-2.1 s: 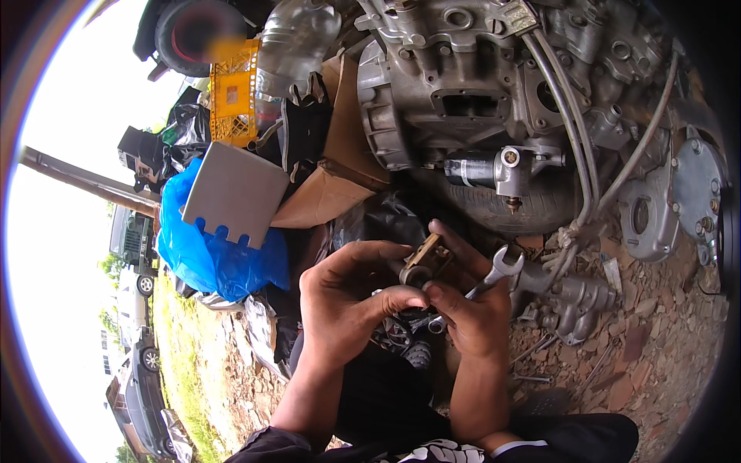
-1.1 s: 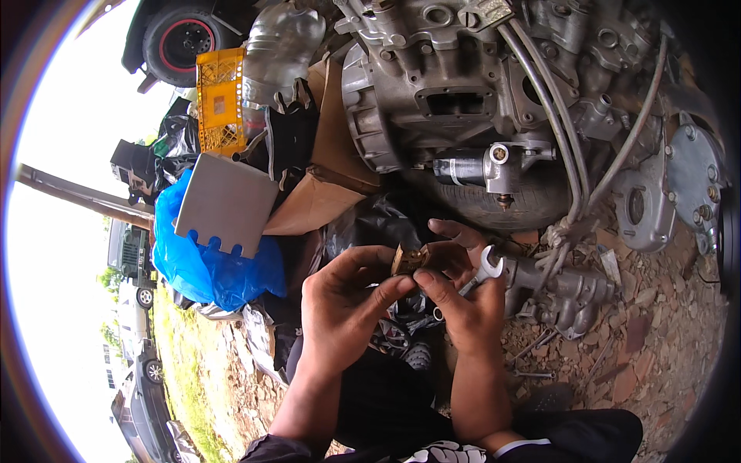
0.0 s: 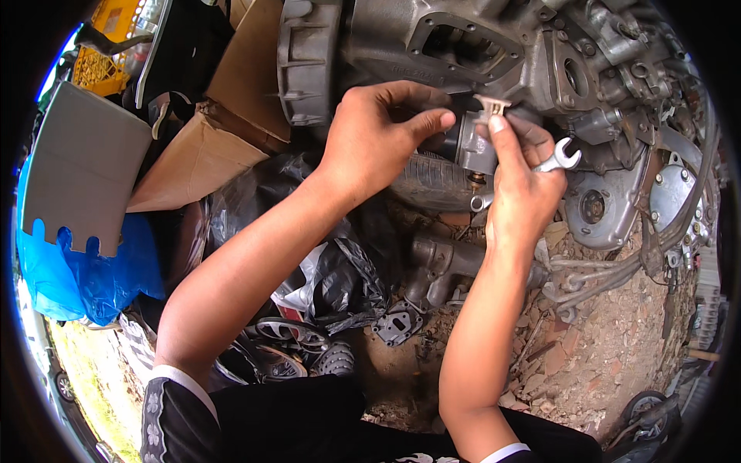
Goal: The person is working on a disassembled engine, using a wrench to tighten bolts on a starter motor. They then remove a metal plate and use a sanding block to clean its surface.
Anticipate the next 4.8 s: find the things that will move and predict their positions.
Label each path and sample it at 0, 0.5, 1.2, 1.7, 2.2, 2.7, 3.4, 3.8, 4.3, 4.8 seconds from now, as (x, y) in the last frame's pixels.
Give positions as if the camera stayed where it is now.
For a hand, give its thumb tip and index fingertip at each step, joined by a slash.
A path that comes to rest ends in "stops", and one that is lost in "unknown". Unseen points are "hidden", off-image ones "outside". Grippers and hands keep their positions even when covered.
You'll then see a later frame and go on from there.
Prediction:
silver combination wrench: (530, 175) (518, 108) (527, 94) (518, 89) (513, 83) (512, 79) (527, 89) (516, 82) stops
small brass engine part: (493, 108) (489, 58) (494, 49) (484, 44) (476, 42) hidden hidden hidden hidden hidden
round metal washer: hidden (404, 88) (404, 104) (391, 111) (394, 116) hidden hidden hidden hidden hidden
left hand: (451, 119)/(437, 104) (407, 73)/(403, 76) (402, 88)/(403, 94) (388, 94)/(391, 101) (393, 97)/(395, 105) (401, 105)/(401, 112) (399, 112)/(401, 119) (393, 115)/(396, 120) (396, 121)/(397, 124) (410, 122)/(409, 127)
right hand: (498, 120)/(502, 118) (479, 66)/(487, 73) (487, 61)/(496, 61) (480, 54)/(485, 57) (472, 52)/(481, 54) (467, 49)/(477, 53) (488, 55)/(496, 60) (473, 54)/(480, 60) (482, 55)/(488, 57) (478, 54)/(488, 58)

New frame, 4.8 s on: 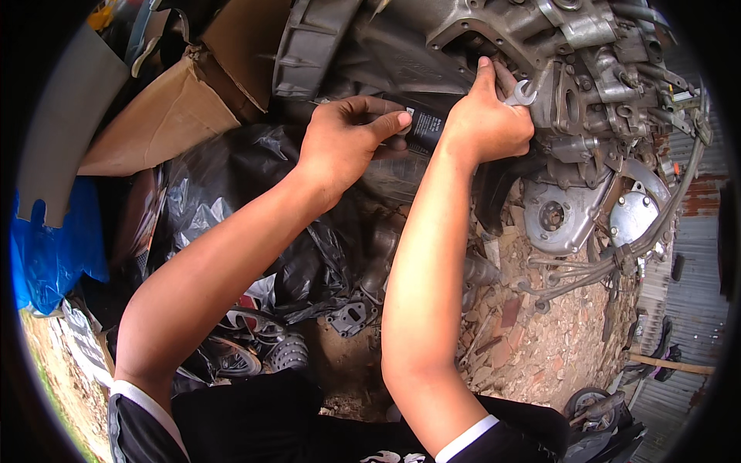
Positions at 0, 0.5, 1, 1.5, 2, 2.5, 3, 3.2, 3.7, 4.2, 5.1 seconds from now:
silver combination wrench: (514, 100) (514, 91) (466, 198) (444, 237) (453, 226) (462, 158) (472, 79) (496, 103) (455, 153) (508, 123) (501, 122)
small brass engine part: hidden hidden (481, 129) (448, 171) (460, 166) (472, 101) (461, 59) (482, 71) (451, 94) (484, 71) (471, 73)
round metal washer: hidden hidden (403, 108) (430, 166) (443, 161) (456, 88) (461, 67) (462, 59) (429, 88) (436, 85) (462, 83)
left hand: (411, 112)/(403, 116) (411, 120)/(400, 121) (414, 106)/(409, 101) (428, 170)/(424, 145) (439, 178)/(439, 142) (451, 96)/(442, 69) (422, 93)/(413, 95) (418, 85)/(410, 82) (436, 89)/(428, 80) (440, 85)/(425, 74) (474, 99)/(463, 63)
right hand: (485, 63)/(491, 69) (481, 56)/(485, 64) (480, 143)/(482, 137) (448, 192)/(449, 180) (460, 177)/(464, 162) (465, 100)/(485, 103) (454, 55)/(470, 52) (471, 61)/(485, 63) (446, 98)/(452, 82) (481, 75)/(496, 74) (483, 81)/(489, 72)

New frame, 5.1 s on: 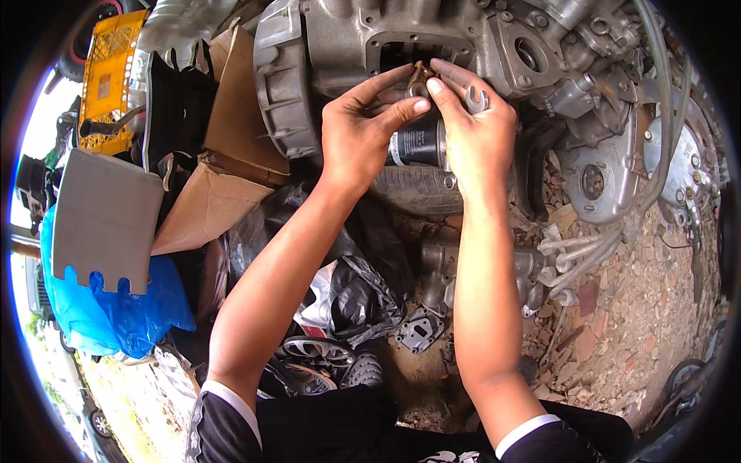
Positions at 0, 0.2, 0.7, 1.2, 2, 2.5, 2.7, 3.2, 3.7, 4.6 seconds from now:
silver combination wrench: (474, 110) (462, 106) (450, 93) (462, 97) (455, 112) (449, 131) (447, 138) hidden hidden hidden
small brass engine part: (419, 79) (417, 78) (417, 67) (422, 63) (425, 70) (424, 57) hidden hidden hidden hidden
round metal washer: (415, 93) (414, 84) (414, 71) hidden hidden hidden hidden hidden hidden hidden
left hand: (428, 104)/(411, 72) (420, 93)/(407, 74) (424, 77)/(410, 64) (426, 69)/(409, 67) (415, 84)/(412, 70) (415, 99)/(414, 59) (421, 130)/(419, 78) (425, 267)/(427, 238) (408, 294)/(409, 279) (416, 366)/(407, 321)
right hand: (434, 80)/(438, 67) (433, 87)/(433, 74) (438, 80)/(428, 61) (444, 85)/(439, 63) (438, 101)/(442, 76) (434, 106)/(438, 71) (437, 137)/(443, 98) (444, 217)/(448, 209) (445, 289)/(447, 279) (428, 337)/(440, 325)

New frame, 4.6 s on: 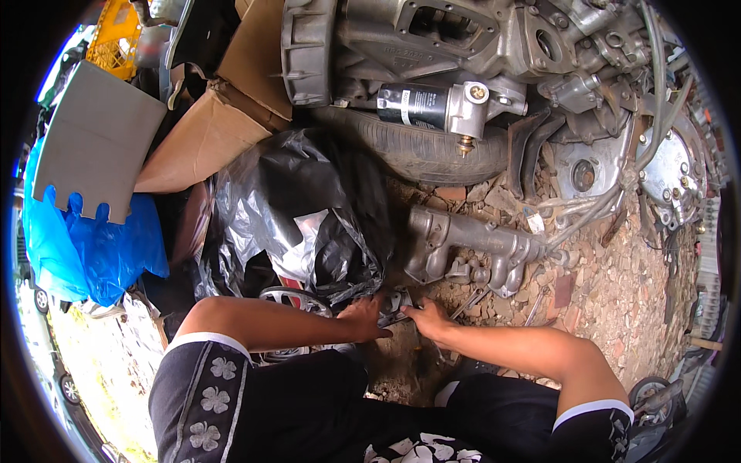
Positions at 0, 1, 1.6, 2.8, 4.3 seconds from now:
silver combination wrench: hidden (449, 265) (443, 259) (456, 299) (492, 305)
gray metal cover plate: (394, 307) (413, 140) (420, 163) (377, 307) (498, 274)
left hand: (388, 335)/(382, 289) (400, 140)/(389, 125) (359, 177)/(402, 159) (371, 312)/(372, 293) (506, 247)/(504, 254)
right hand: (402, 307)/(414, 297) (460, 183)/(455, 166) (456, 186)/(446, 179) (468, 314)/(460, 297) (600, 227)/(604, 234)

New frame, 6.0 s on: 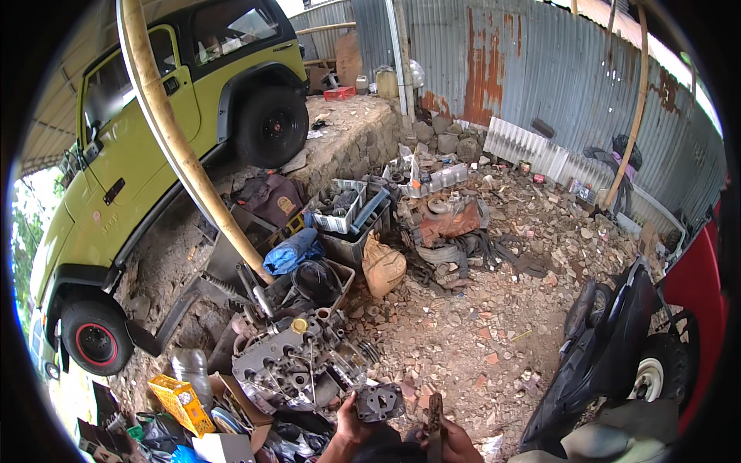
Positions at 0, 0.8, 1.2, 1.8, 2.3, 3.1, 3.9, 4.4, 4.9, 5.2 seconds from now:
gray metal cover plate: (379, 403) (520, 298) (525, 260) (531, 238) (514, 217) (452, 191) (456, 213) (464, 232) (445, 269) (432, 286)
wooden-handled wire brush: (435, 426) (543, 291) (540, 249) (532, 226) (523, 210) (458, 185) (447, 197) (439, 213) (430, 252) (433, 263)
left hand: (353, 392)/(376, 387) (503, 284)/(513, 294) (503, 255)/(514, 270) (522, 241)/(531, 251) (506, 219)/(515, 226) (448, 199)/(454, 201) (467, 224)/(453, 224) (461, 231)/(455, 239) (438, 274)/(431, 280) (426, 288)/(419, 292)
right hand: (445, 413)/(425, 417) (548, 312)/(548, 291) (545, 267)/(541, 247) (542, 244)/(533, 224) (531, 222)/(524, 203) (474, 196)/(461, 181) (454, 199)/(441, 205) (451, 210)/(436, 213) (445, 251)/(426, 247) (448, 260)/(429, 258)

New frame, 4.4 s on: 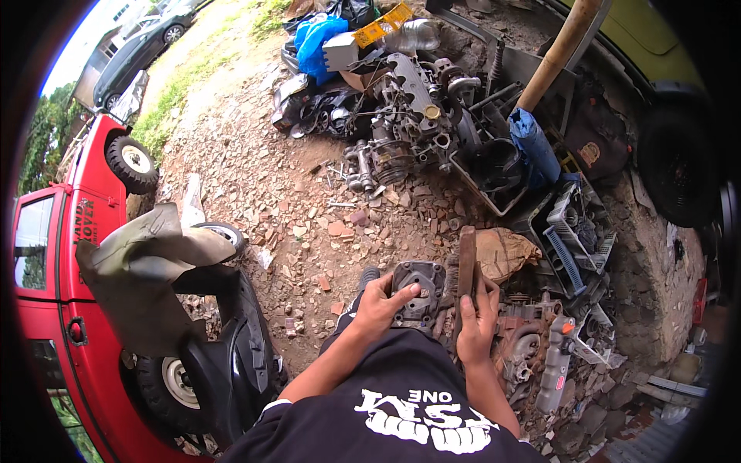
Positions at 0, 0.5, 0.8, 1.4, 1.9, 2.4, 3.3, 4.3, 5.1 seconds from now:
gray metal cover plate: (415, 294) (365, 212) (350, 182) (355, 157) (355, 221) (297, 235) (273, 152) (295, 158) (365, 180)
wooden-handled wire brush: (467, 273) (394, 202) (379, 200) (385, 183) (396, 246) (316, 246) (284, 141) (315, 145) (396, 154)
left hand: (416, 284)/(418, 278) (358, 194)/(365, 192) (347, 168)/(356, 169) (348, 150)/(354, 151) (346, 236)/(350, 207) (299, 236)/(307, 237) (278, 151)/(286, 150) (303, 153)/(307, 157) (376, 176)/(375, 178)
right hand: (461, 296)/(471, 270) (390, 229)/(400, 194) (374, 225)/(386, 194) (368, 208)/(392, 188) (376, 239)/(414, 230) (307, 267)/(328, 245) (278, 170)/(283, 138) (298, 171)/(315, 144) (390, 184)/(402, 152)

